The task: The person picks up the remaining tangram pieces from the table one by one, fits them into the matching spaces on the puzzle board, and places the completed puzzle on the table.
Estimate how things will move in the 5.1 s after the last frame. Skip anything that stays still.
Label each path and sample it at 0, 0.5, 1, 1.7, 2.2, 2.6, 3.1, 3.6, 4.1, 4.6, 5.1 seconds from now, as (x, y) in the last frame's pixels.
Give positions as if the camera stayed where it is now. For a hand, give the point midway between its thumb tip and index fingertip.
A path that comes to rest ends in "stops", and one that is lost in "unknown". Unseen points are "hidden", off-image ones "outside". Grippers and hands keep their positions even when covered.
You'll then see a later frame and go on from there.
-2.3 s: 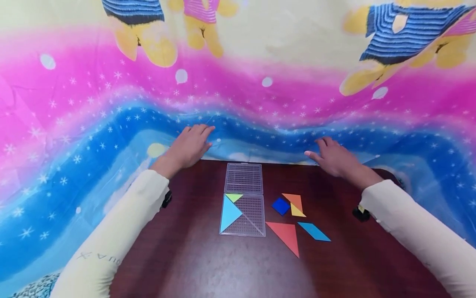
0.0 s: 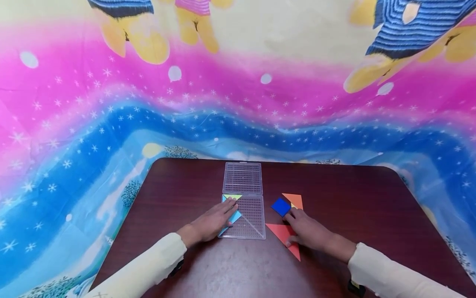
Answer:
large red tangram triangle: (287, 236) (287, 236) (286, 235) (285, 233) (286, 226) (285, 216) (271, 221) (263, 219) (259, 219) (254, 219) (251, 223)
left hand: (238, 215) (236, 225) unknown
right hand: (286, 233) (287, 235) (287, 234) (286, 234) (289, 223) (287, 213) (276, 216) (266, 214) (262, 213) (257, 213) (254, 216)

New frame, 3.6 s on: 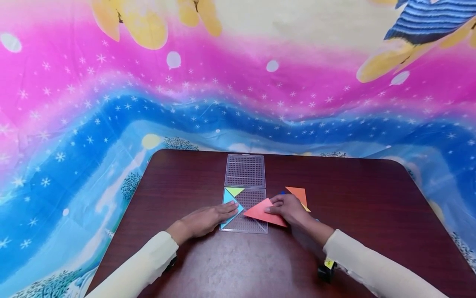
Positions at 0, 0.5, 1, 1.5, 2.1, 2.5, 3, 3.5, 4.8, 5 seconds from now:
large red tangram triangle: (266, 213) (261, 213) (256, 213) (253, 217) (249, 220) (246, 222) stops
right hand: (269, 208) (265, 207) (260, 207) (256, 210) (252, 214) (249, 216) (247, 216) (247, 218) (245, 215) (245, 214)

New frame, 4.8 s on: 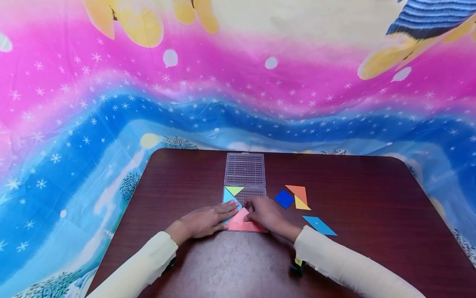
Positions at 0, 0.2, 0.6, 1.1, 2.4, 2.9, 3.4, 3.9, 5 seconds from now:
right hand: (245, 214) (245, 213) (245, 210) (245, 210) (246, 221) (246, 222) (253, 217) (312, 217) (319, 224)

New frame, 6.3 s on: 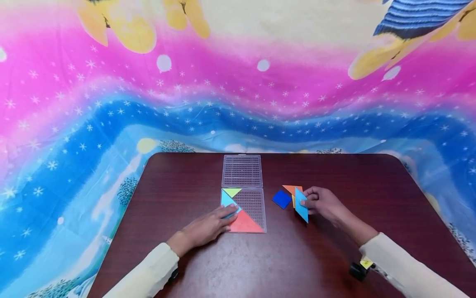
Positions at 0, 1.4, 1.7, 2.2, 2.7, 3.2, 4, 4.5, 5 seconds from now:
light blue tangram parallelogram: (301, 205) (279, 200) (273, 199) (267, 201) (261, 206) (259, 211) stops
right hand: (304, 201) (282, 195) (277, 194) (271, 196) (265, 202) (263, 207) (262, 208) (260, 207) (258, 206)

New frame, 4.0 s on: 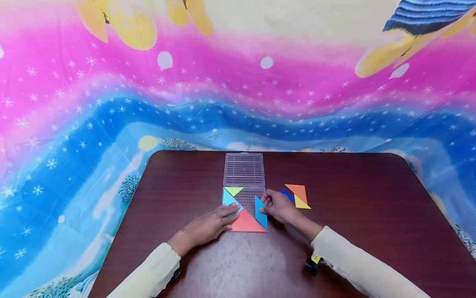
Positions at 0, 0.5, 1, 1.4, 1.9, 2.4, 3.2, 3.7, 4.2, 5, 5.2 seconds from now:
right hand: (264, 208) (262, 206) (260, 205) (259, 206) (258, 206) (257, 205) (254, 208) (254, 208) (255, 207) (278, 196) (281, 197)

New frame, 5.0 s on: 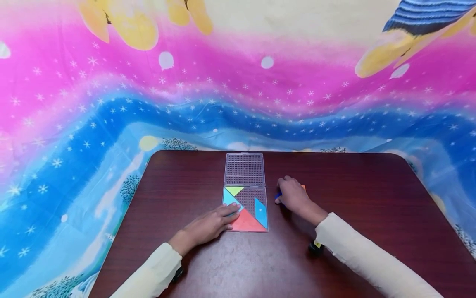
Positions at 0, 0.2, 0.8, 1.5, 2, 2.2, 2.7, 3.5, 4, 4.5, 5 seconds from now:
dark blue tangram square: (280, 195) (281, 197) (281, 196) (283, 192) (279, 188) (276, 186) (274, 182) (269, 180) (263, 180) (258, 183) (252, 185)
right hand: (278, 196) (281, 197) (282, 197) (282, 188) (278, 184) (276, 182) (274, 179) (270, 176) (266, 177) (260, 179) (253, 180)

